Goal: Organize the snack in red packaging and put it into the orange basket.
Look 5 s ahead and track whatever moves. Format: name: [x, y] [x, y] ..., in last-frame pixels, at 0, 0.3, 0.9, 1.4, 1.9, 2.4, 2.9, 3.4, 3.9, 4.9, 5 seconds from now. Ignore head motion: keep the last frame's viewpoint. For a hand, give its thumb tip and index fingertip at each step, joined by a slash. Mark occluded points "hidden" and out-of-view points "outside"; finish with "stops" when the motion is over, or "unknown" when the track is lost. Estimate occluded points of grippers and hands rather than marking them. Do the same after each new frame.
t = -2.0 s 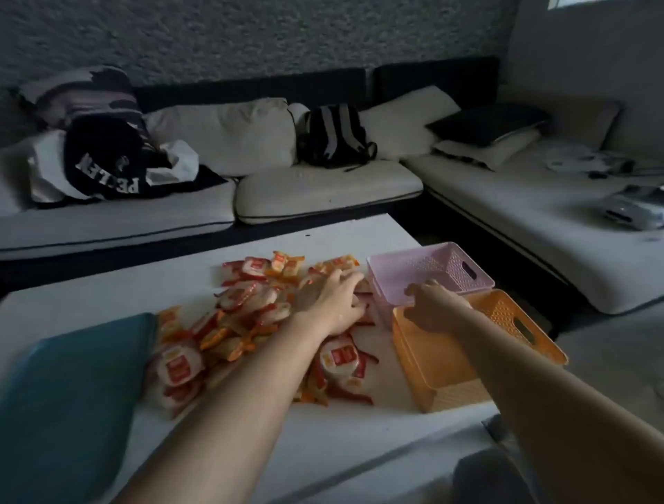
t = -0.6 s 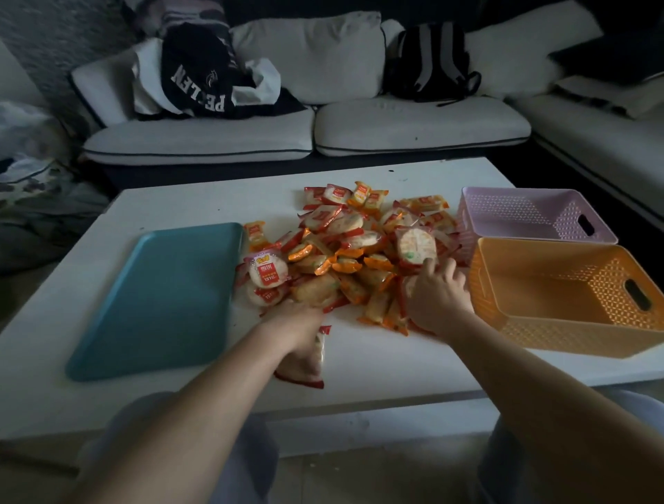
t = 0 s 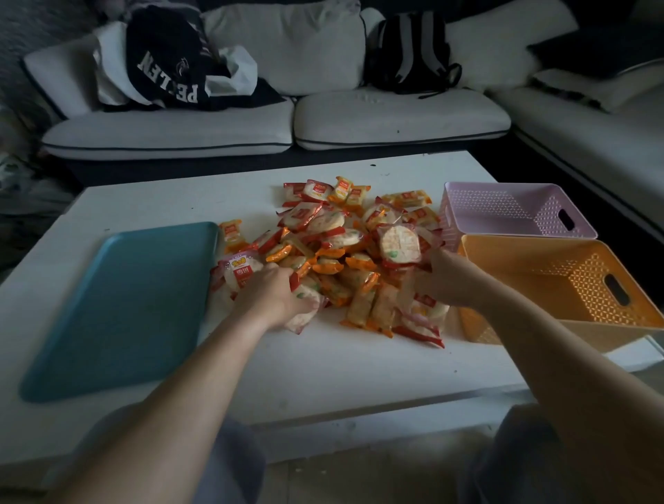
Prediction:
red-edged rice cracker packet: [301, 307] [309, 337] [306, 313] [309, 316] [336, 260] [367, 246] [503, 241] [483, 294] hidden hidden hidden
red-label rice cracker packet: [420, 315] [418, 327] [414, 318] [372, 284] [353, 245] [384, 228] [521, 221] [496, 299] hidden hidden hidden
red cracker packet with green mark: [399, 245] [399, 245] [399, 245] [399, 245] [393, 237] [415, 210] [599, 232] [547, 300] [488, 306] stops
left hand: [322, 301]/[295, 291] [328, 330]/[304, 313] [330, 309]/[301, 295] [323, 302]/[286, 276] [355, 228]/[336, 231] [374, 219]/[368, 222] [514, 203]/[499, 221] [473, 280]/[466, 281] [411, 278]/[417, 263] [433, 289]/[418, 270] [436, 286]/[416, 262]
right hand: [419, 275]/[420, 281] [405, 312]/[411, 294] [402, 318]/[403, 271] [367, 284]/[370, 268] [379, 213]/[371, 233] [393, 227]/[398, 222] [564, 230]/[565, 235] [524, 283]/[515, 266] [428, 281]/[439, 274] [460, 275]/[432, 270] [446, 271]/[419, 263]

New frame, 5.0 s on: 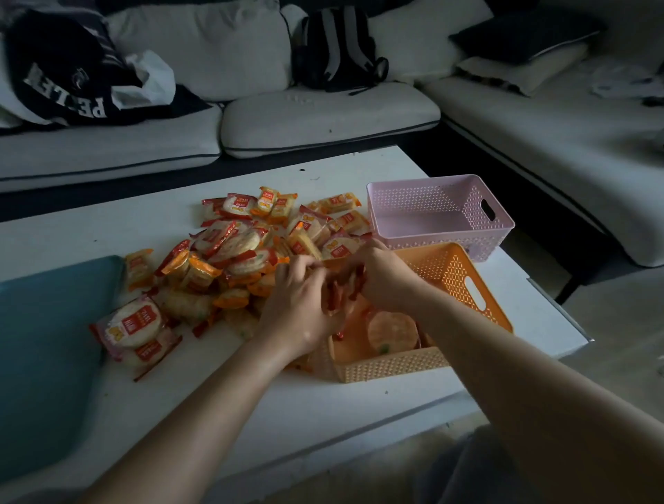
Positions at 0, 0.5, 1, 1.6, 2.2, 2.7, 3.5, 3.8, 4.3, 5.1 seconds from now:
orange plastic basket: [415, 315] [415, 315] [415, 315] [415, 315] [397, 329] [408, 316] stops
red cracker packet with green mark: [392, 333] [385, 327] [382, 319] [349, 302] [342, 311] [340, 316] [345, 305] [344, 311] [340, 309] hidden
left hand: [353, 304]/[333, 278] [354, 307]/[348, 281] [334, 283]/[345, 272] [344, 316]/[350, 294] [332, 325]/[343, 315] [332, 328]/[342, 311] [361, 335]/[360, 303] [356, 339]/[352, 313] [354, 337]/[350, 305] [354, 340]/[358, 288]
right hand: [366, 284]/[337, 279] [391, 342]/[379, 312] [389, 311]/[391, 300] [343, 325]/[359, 326] [406, 307]/[415, 293] [409, 281]/[414, 284] [359, 330]/[361, 332] [385, 314]/[397, 305] [391, 282]/[398, 282] [412, 325]/[405, 311]

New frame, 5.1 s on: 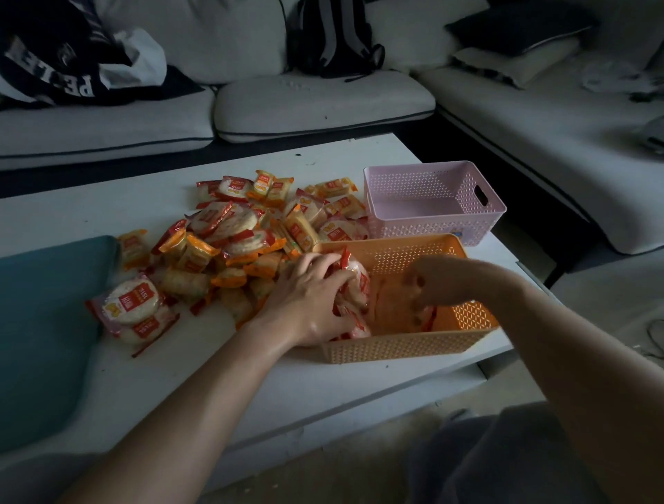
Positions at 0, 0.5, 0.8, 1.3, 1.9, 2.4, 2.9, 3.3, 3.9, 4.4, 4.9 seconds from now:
round rice cracker packet, red label: [129, 299] [129, 299] [129, 299] [129, 299] [137, 298] [74, 302] [42, 283] [31, 261] [129, 167] [180, 200] [137, 157]
clear and red cracker packet: [148, 326] [148, 326] [148, 326] [148, 326] [148, 326] [123, 305] [61, 299] [70, 266] [160, 191] [191, 223] [170, 187]
red-trimmed cracker packets: hidden hidden hidden [235, 225] [235, 225] [235, 225] [235, 225] [235, 225] [233, 221] [248, 196] [236, 185]
left hand: [352, 316]/[356, 267] [358, 318]/[362, 281] [348, 296]/[352, 286] [353, 291]/[330, 279] [146, 308]/[125, 271] [96, 320]/[110, 308] [63, 275]/[66, 283] [52, 263]/[85, 259] [151, 154]/[154, 177] [199, 198]/[201, 211] [153, 155]/[169, 168]
right hand: [407, 303]/[400, 290] [372, 324]/[366, 326] [353, 312]/[360, 316] [369, 305]/[378, 303] [170, 320]/[166, 314] [115, 321]/[126, 319] [122, 308]/[146, 270] [119, 277]/[110, 278] [212, 233]/[234, 225] [247, 193]/[251, 202] [239, 187]/[244, 189]

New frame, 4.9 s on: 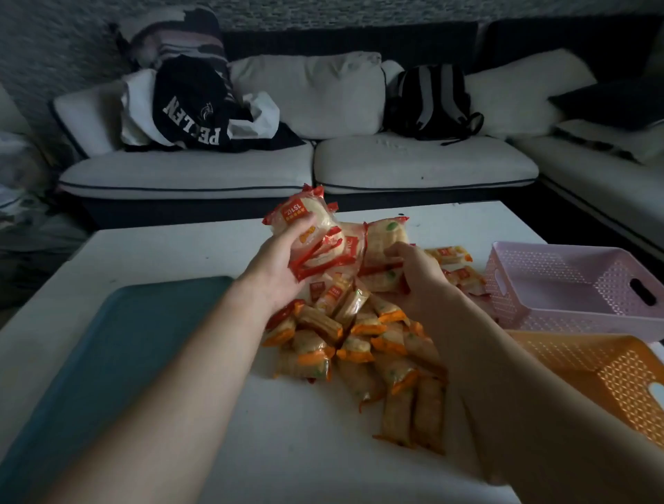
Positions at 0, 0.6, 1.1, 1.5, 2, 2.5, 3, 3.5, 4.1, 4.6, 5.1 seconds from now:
round rice cracker packet, red label: [303, 220] outside [614, 412] [644, 386] [575, 351] [593, 367] hidden hidden hidden hidden hidden
clear and red cracker packet: [322, 249] [630, 380] hidden hidden hidden hidden hidden hidden hidden hidden hidden
red-trimmed cracker packets: [381, 253] outside [646, 436] [654, 429] [574, 409] [630, 426] [641, 439] [641, 439] [641, 439] [638, 446] outside
left hand: [319, 220]/[320, 230] outside/[611, 334] [543, 370]/[549, 356] [591, 361]/[547, 320] [543, 350]/[515, 309] [544, 348]/[527, 320] [549, 359]/[532, 344] [566, 344]/[562, 340] [563, 361]/[548, 352] [574, 378]/[569, 362] [569, 372]/[562, 359]
right hand: [384, 256]/[383, 256] outside [580, 397]/[579, 370] [621, 373]/[598, 338] [570, 397]/[557, 351] [634, 414]/[597, 369] [655, 369]/[611, 356] [599, 362]/[576, 351] [586, 374]/[595, 381] [593, 416]/[599, 406] [645, 376]/[624, 372]

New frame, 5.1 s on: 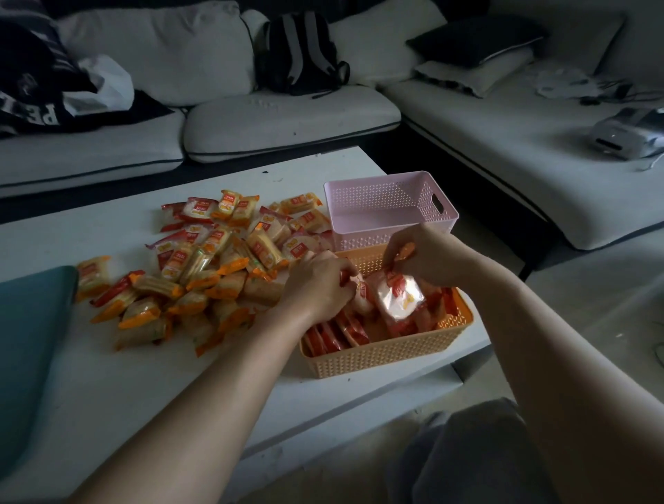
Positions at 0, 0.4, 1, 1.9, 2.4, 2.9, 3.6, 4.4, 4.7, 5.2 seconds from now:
red-trimmed cracker packets: [398, 297] [376, 307] [366, 320] hidden hidden hidden hidden hidden hidden hidden
left hand: [356, 277]/[357, 269] [336, 322]/[358, 313] [339, 295]/[356, 292] [372, 327]/[365, 317] [389, 305]/[377, 293] [387, 307]/[381, 294] [355, 272]/[350, 259] [389, 287]/[374, 271] [371, 275]/[376, 268] [357, 267]/[362, 261]
right hand: [400, 266]/[383, 267] [390, 269]/[377, 271] [385, 296]/[365, 304] [408, 286]/[383, 290] [381, 303]/[370, 296] [415, 263]/[416, 257] [383, 288]/[393, 281] [417, 267]/[415, 251] [422, 280]/[431, 271] [412, 255]/[412, 260]

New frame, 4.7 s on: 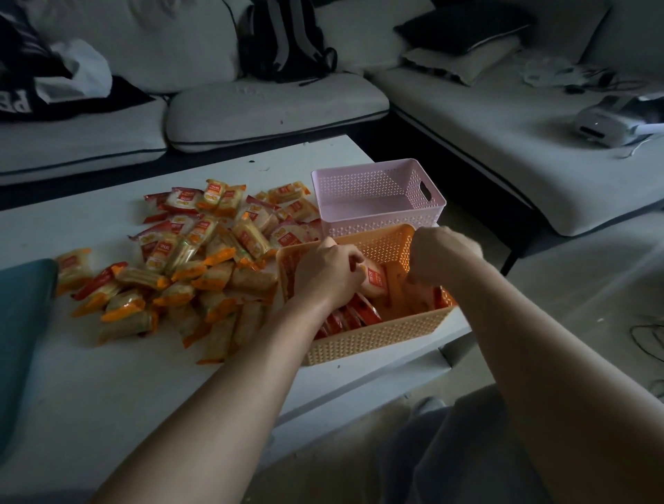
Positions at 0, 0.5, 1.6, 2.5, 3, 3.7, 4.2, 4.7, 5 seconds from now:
red and white snack packet: hidden hidden [255, 215] [255, 215] [255, 212] [206, 177] [344, 217] [373, 271] [376, 279]
red-wrapped snack packet: hidden hidden [283, 237] [282, 233] [275, 227] [271, 200] [410, 230] [406, 281] [405, 297]
left hand: [360, 263]/[364, 256] [344, 254]/[350, 249] [244, 264]/[262, 265] [197, 236]/[201, 218] [260, 217]/[239, 199] [214, 180]/[207, 178] [370, 221]/[346, 209] [365, 234]/[367, 232] [373, 268]/[383, 263]
right hand: [410, 267]/[418, 258] [400, 242]/[399, 247] [337, 244]/[341, 253] [282, 262]/[277, 232] [275, 240]/[279, 228] [273, 196]/[278, 195] [407, 219]/[425, 200] [409, 237]/[411, 240] [390, 272]/[401, 278]

